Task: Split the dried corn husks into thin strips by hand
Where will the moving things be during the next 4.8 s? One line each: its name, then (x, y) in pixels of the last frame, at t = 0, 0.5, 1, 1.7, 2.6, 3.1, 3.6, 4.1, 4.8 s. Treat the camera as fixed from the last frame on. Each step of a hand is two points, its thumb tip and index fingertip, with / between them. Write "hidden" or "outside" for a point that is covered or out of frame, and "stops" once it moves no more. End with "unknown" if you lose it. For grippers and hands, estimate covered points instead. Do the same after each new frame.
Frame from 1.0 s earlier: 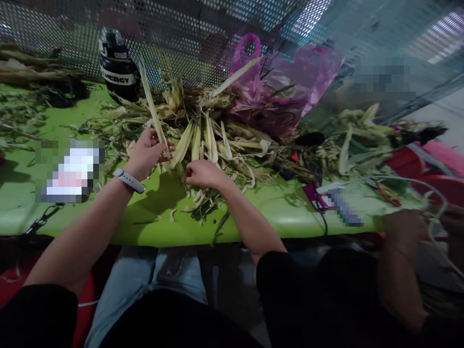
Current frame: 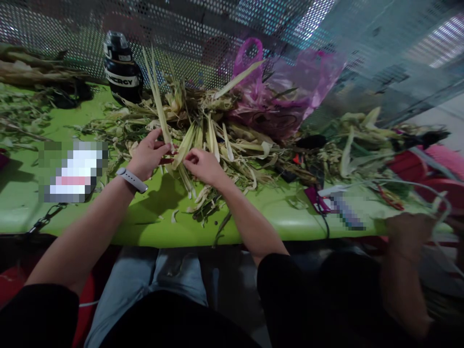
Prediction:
bunch of pale corn husk strips: (160, 111) (191, 125) (186, 126) (190, 124) (195, 122) (178, 105) (179, 106) (177, 108) (199, 121)
left hand: (173, 147)/(172, 133) (188, 158)/(183, 156) (182, 149)/(181, 157) (180, 149)/(180, 154) (184, 152)/(182, 157) (177, 149)/(175, 143) (176, 144)/(173, 144) (177, 145)/(174, 145) (192, 160)/(188, 158)
right hand: (183, 162)/(185, 163) (185, 150)/(188, 153) (185, 149)/(187, 151) (184, 152)/(188, 147) (182, 156)/(184, 159) (187, 165)/(189, 167) (191, 176)/(192, 178) (222, 156)/(222, 158) (192, 144)/(194, 147)

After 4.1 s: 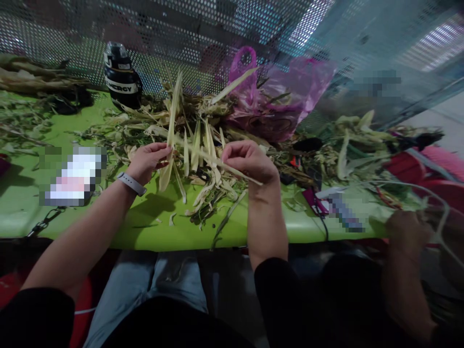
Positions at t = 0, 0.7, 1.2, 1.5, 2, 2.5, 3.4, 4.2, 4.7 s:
bunch of pale corn husk strips: (174, 114) (195, 127) (195, 126) (194, 125) (194, 127) (174, 110) (190, 120) (195, 123) (215, 143)
left hand: (175, 150)/(172, 149) (189, 164)/(185, 162) (192, 164)/(188, 160) (189, 164)/(185, 159) (190, 167)/(187, 160) (179, 154)/(174, 148) (187, 161)/(184, 156) (190, 163)/(188, 159) (179, 154)/(181, 151)
right hand: (217, 160)/(218, 162) (190, 148)/(192, 151) (190, 148)/(192, 152) (192, 146)/(194, 152) (190, 147)/(193, 153) (186, 162)/(189, 167) (189, 147)/(191, 152) (188, 149)/(192, 155) (190, 143)/(190, 148)

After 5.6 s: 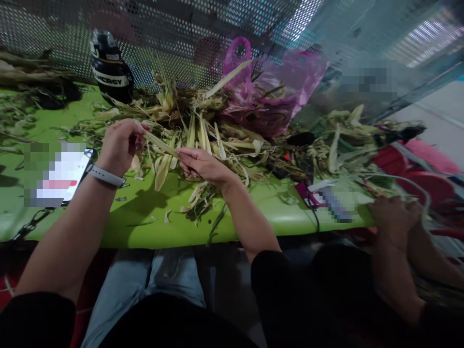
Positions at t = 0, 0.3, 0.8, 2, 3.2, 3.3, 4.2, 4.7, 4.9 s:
bunch of pale corn husk strips: (160, 144) (151, 140) (150, 123) (147, 111) (162, 118) (162, 117) (189, 112) (177, 134) (170, 152)
thin corn husk strand: hidden hidden hidden hidden (219, 137) (215, 135) (182, 144) hidden hidden
left hand: (140, 133)/(141, 132) (123, 124)/(124, 121) (131, 115)/(139, 122) (156, 127)/(155, 130) (162, 133)/(165, 136) (162, 133)/(165, 137) (175, 150)/(178, 154) (164, 149)/(170, 148) (166, 155)/(170, 153)
right hand: (174, 156)/(169, 161) (176, 158)/(176, 166) (171, 150)/(172, 158) (186, 176)/(184, 176) (219, 135)/(225, 140) (219, 131)/(224, 138) (169, 123)/(172, 136) (179, 150)/(173, 148) (177, 156)/(170, 153)

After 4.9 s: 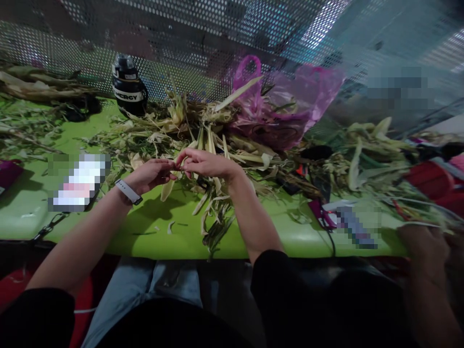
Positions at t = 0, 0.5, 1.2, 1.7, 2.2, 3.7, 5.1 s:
bunch of pale corn husk strips: (178, 164) (180, 168) (184, 167) (178, 159) (192, 158) (197, 151) (198, 165)
left hand: (174, 167)/(177, 166) (181, 170)/(180, 173) (189, 181)/(190, 185) (175, 161)/(177, 156) (181, 166)/(184, 167) (178, 166)/(180, 161) (184, 168)/(182, 173)
right hand: (183, 169)/(177, 166) (182, 168)/(182, 166) (173, 154)/(175, 153) (182, 167)/(183, 166) (193, 145)/(198, 149) (180, 165)/(179, 169) (186, 179)/(187, 184)

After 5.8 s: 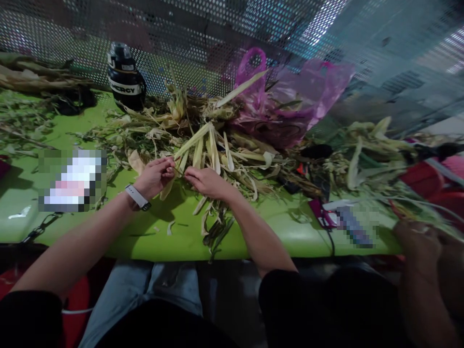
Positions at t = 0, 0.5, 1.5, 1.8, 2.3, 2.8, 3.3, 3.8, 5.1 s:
bunch of pale corn husk strips: (192, 141) (204, 162) (202, 162) (206, 131) (202, 160) (204, 164) (190, 151) stops
thin corn husk strand: (180, 172) hidden hidden hidden hidden hidden (181, 166) (181, 163) hidden
left hand: (175, 164)/(171, 161) (183, 165)/(184, 166) (181, 163)/(182, 164) (181, 166)/(184, 167) (181, 164)/(180, 173) (181, 166)/(180, 176) (178, 158)/(175, 162) (178, 158)/(176, 161) (182, 161)/(179, 165)
right hand: (185, 179)/(185, 182) (187, 170)/(185, 173) (190, 170)/(187, 169) (183, 173)/(179, 155) (184, 174)/(187, 179) (184, 183)/(187, 187) (186, 166)/(188, 169) (183, 163)/(189, 167) (170, 179)/(184, 184)

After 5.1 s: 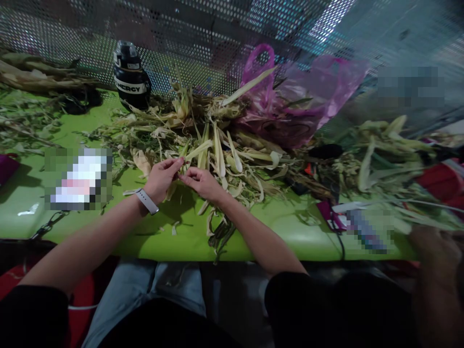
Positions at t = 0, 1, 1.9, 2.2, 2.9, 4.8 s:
bunch of pale corn husk strips: (197, 150) (200, 152) (203, 155) (203, 156) (203, 166) (192, 170)
thin corn husk strand: hidden (191, 170) (200, 177) (199, 175) (201, 178) hidden
left hand: (188, 160)/(185, 164) (192, 162)/(188, 171) (200, 178)/(193, 183) (198, 177)/(196, 177) (203, 181)/(198, 181) (189, 177)/(192, 174)
right hand: (176, 178)/(190, 183) (192, 176)/(198, 180) (205, 159)/(210, 166) (205, 157)/(202, 159) (201, 161)/(197, 155) (196, 179)/(192, 170)

